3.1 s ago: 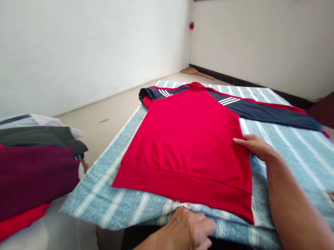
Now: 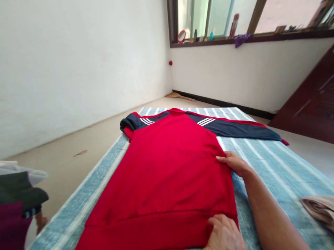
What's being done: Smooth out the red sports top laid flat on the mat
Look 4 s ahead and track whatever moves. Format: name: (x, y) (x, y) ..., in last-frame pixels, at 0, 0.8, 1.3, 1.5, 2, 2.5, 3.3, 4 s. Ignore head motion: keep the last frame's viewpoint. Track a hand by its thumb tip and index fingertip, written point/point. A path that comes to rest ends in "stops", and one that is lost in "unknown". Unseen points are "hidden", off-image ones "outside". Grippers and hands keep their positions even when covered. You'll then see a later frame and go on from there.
red sports top with navy sleeves: (173, 165) (174, 166) (174, 166) (175, 167) (174, 168) (175, 167) (173, 167) (171, 159)
left hand: (233, 235)/(227, 227) (238, 245)/(230, 239) outside/(234, 244) (234, 245)/(230, 239) (197, 197)/(192, 175) (165, 171)/(159, 159) (151, 167)/(148, 156) (157, 142)/(156, 138)
right hand: (214, 159)/(214, 160) (216, 159)/(214, 158) (218, 160)/(216, 158) (222, 157)/(223, 153) (188, 172)/(190, 160) (200, 173)/(203, 160) (209, 166)/(207, 161) (193, 143)/(196, 139)

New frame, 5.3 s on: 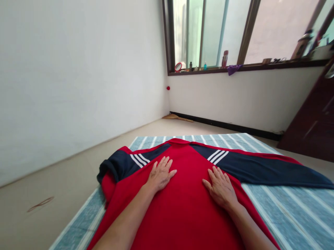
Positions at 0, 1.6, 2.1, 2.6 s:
red sports top with navy sleeves: (182, 207) (174, 215) stops
left hand: (173, 171)/(170, 162) (129, 170)/(119, 158) (114, 173)/(116, 165) (126, 178)/(121, 167)

